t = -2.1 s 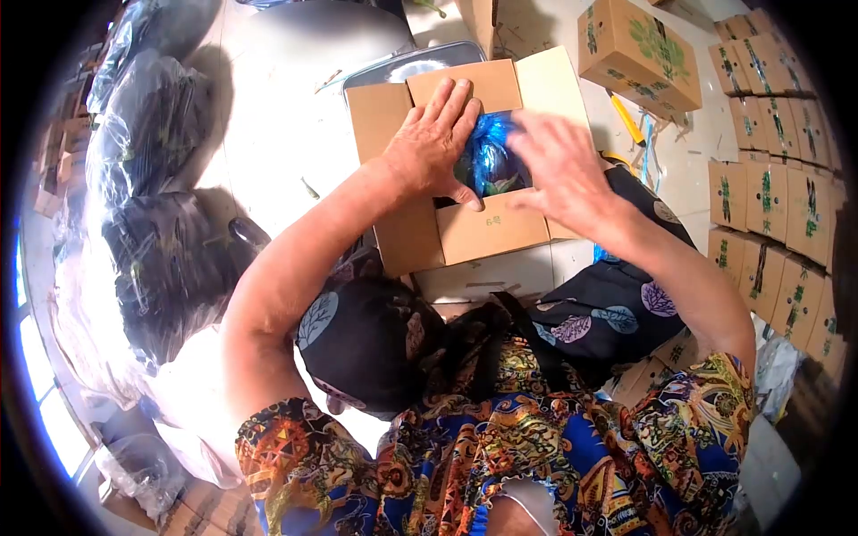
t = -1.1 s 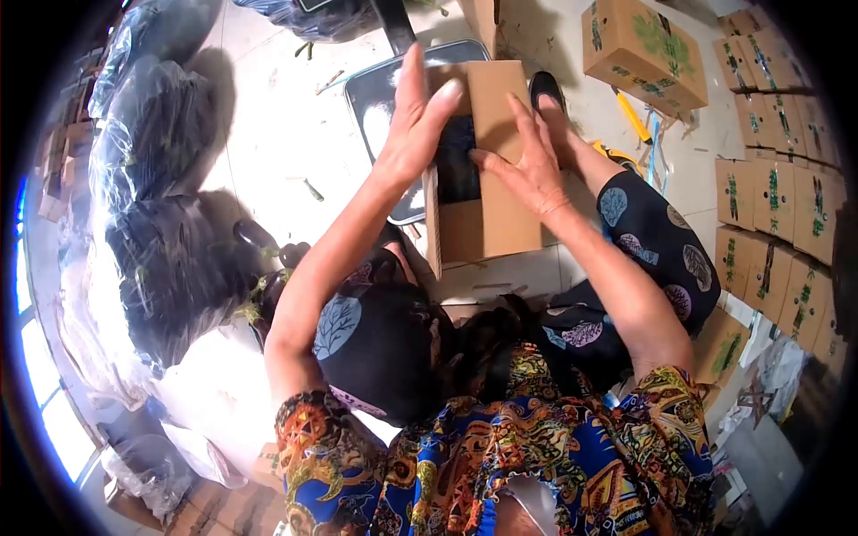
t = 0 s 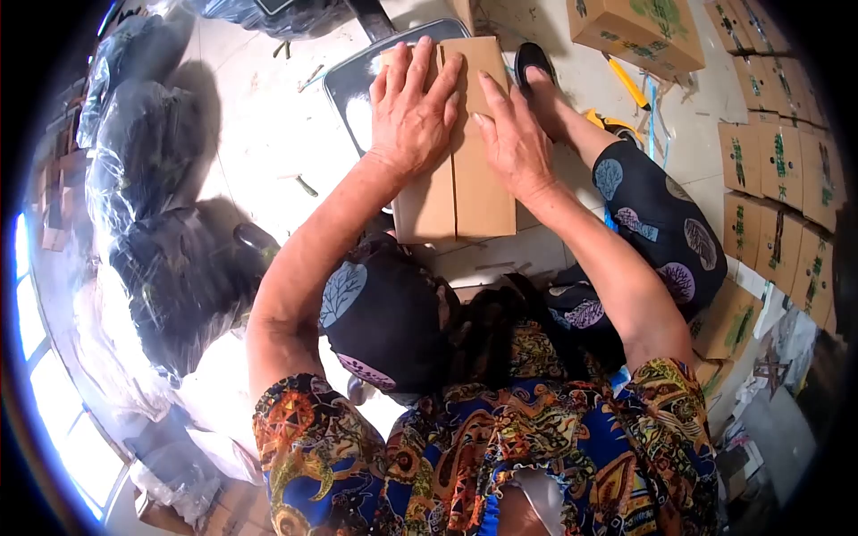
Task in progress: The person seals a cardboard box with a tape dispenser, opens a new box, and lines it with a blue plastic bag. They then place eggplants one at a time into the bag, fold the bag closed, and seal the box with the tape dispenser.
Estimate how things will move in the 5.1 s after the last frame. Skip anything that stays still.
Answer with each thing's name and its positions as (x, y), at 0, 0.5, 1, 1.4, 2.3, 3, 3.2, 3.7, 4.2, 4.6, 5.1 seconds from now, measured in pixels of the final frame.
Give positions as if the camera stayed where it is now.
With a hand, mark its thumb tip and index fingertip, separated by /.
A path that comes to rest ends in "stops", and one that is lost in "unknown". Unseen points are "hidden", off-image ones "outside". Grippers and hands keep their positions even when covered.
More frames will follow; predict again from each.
brown cardboard box: (453, 139) (438, 135) (425, 137) (443, 137) (446, 136) (451, 140) (447, 144) (449, 139) (464, 153) (464, 137) (464, 137)
yellow tape dispenser: (611, 127) (611, 127) (611, 127) (611, 127) (611, 127) (603, 136) (603, 141) (631, 62) (436, 106) (435, 119) (408, 125)
left hand: (455, 96)/(460, 56) (439, 91)/(443, 54) (412, 87)/(414, 47) (429, 91)/(436, 51) (445, 82)/(427, 40) (430, 63)/(424, 37) (431, 63)/(425, 39) (446, 59)/(434, 37) (441, 67)/(427, 47) (302, 106)/(353, 95) (350, 123)/(368, 135)
right hand: (474, 119)/(485, 75) (467, 119)/(471, 81) (428, 123)/(439, 69) (467, 107)/(469, 62) (479, 105)/(476, 60) (626, 136)/(618, 119) (623, 142)/(620, 123) (643, 76)/(630, 66) (444, 151)/(447, 80) (447, 157)/(437, 90) (437, 154)/(425, 93)

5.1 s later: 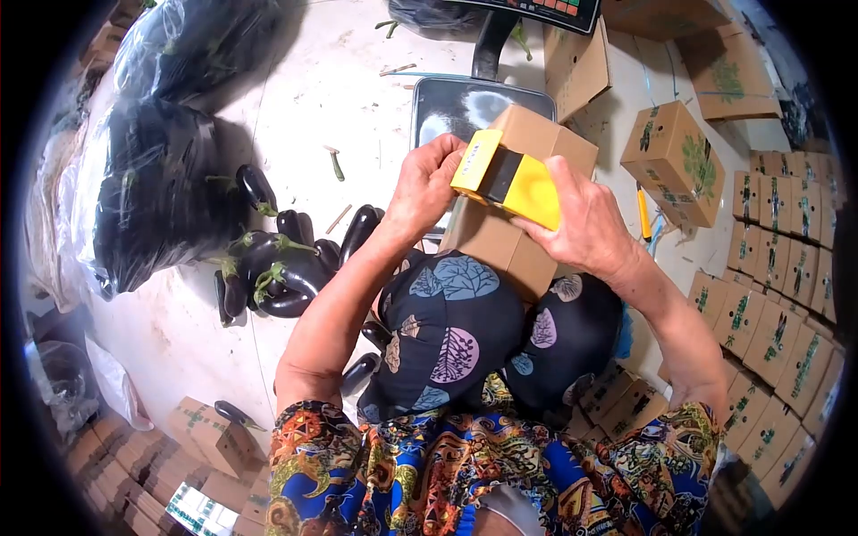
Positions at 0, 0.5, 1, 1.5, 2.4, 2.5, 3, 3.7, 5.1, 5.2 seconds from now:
brown cardboard box: (516, 208) (516, 208) (516, 208) (516, 208) (509, 213) (509, 211) (493, 204) (496, 197) (489, 186) (490, 184)
yellow tape dispenser: (507, 180) (543, 197) (554, 205) (562, 208) (585, 226) (597, 239) (577, 236) (515, 177) (535, 174) (532, 171)
left hand: (468, 149)/(472, 167) (410, 143)/(413, 155) (453, 163)/(444, 169) (488, 126)/(489, 109) (563, 142)/(554, 129) (563, 141)/(553, 128) (485, 153)/(493, 164) (476, 143)/(463, 123) (467, 121)/(466, 123) (493, 115)/(486, 107)
right hand: (524, 219)/(548, 170) (560, 231)/(580, 185) (570, 236)/(590, 199) (575, 239)/(594, 203) (594, 256)/(614, 219) (603, 266)/(622, 231) (575, 258)/(595, 228) (526, 214)/(546, 171) (548, 210)/(573, 178) (545, 202)/(567, 169)

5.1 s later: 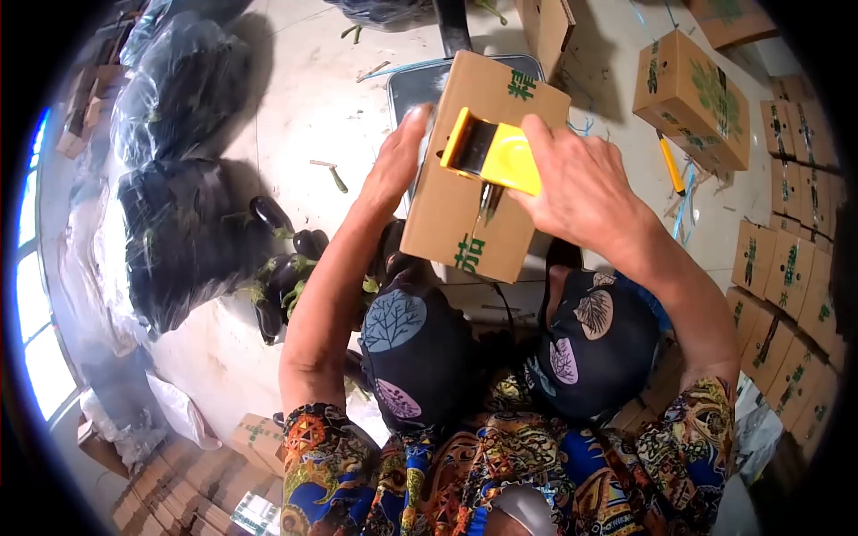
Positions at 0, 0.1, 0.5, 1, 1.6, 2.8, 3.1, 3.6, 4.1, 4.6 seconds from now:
brown cardboard box: (483, 169) (480, 168) (458, 161) (451, 162) (464, 162) (479, 170) (506, 163) (505, 170) (484, 166) (484, 166)
yellow tape dispenser: (491, 151) (484, 149) (521, 165) (585, 209) (533, 177) (621, 143) (634, 212) (613, 182) (546, 163) (500, 165)
left hand: (424, 111)/(435, 110) (446, 97)/(447, 89) (429, 98)/(422, 97) (422, 93)/(414, 97) (440, 95)/(430, 83) (369, 148)/(380, 143) (428, 99)/(432, 93) (463, 97)/(449, 76) (439, 115)/(479, 140) (411, 141)/(419, 141)
right hand: (527, 187)/(546, 143) (520, 179)/(537, 135) (547, 199)/(572, 157) (588, 233)/(609, 207) (556, 205)/(561, 195) (644, 132)/(613, 130) (643, 213)/(621, 206) (606, 227)/(625, 175) (544, 211)/(564, 133) (523, 209)/(530, 139)

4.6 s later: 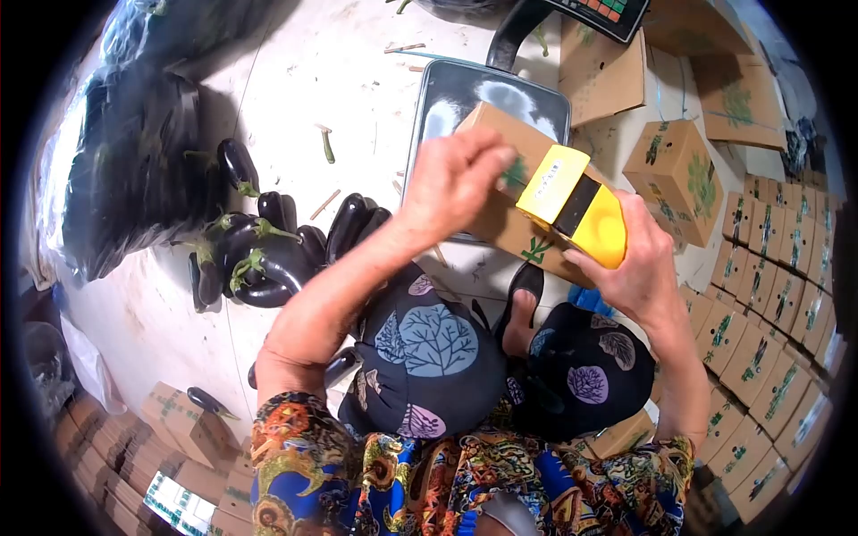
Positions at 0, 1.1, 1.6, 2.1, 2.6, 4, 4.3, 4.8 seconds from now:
brown cardboard box: (516, 188) (512, 198) (510, 197) (511, 195) (515, 195) (493, 195) (507, 197) (497, 185)
yellow tape dispenser: (572, 205) (524, 176) (539, 184) (553, 193) (625, 254) (588, 256) (582, 247) (623, 264)
left hand: (497, 148)/(494, 149) (440, 153)/(437, 148) (455, 119)/(456, 114) (504, 112)/(488, 87) (501, 110)/(487, 93) (493, 98)/(483, 81) (521, 132)/(520, 97) (580, 190)/(590, 150)
right hand: (577, 248)/(611, 196) (535, 206)/(561, 168) (545, 210)/(568, 172) (577, 226)/(599, 185) (625, 278)/(649, 251) (558, 255)/(554, 253) (581, 248)/(599, 220) (568, 191)/(604, 167)

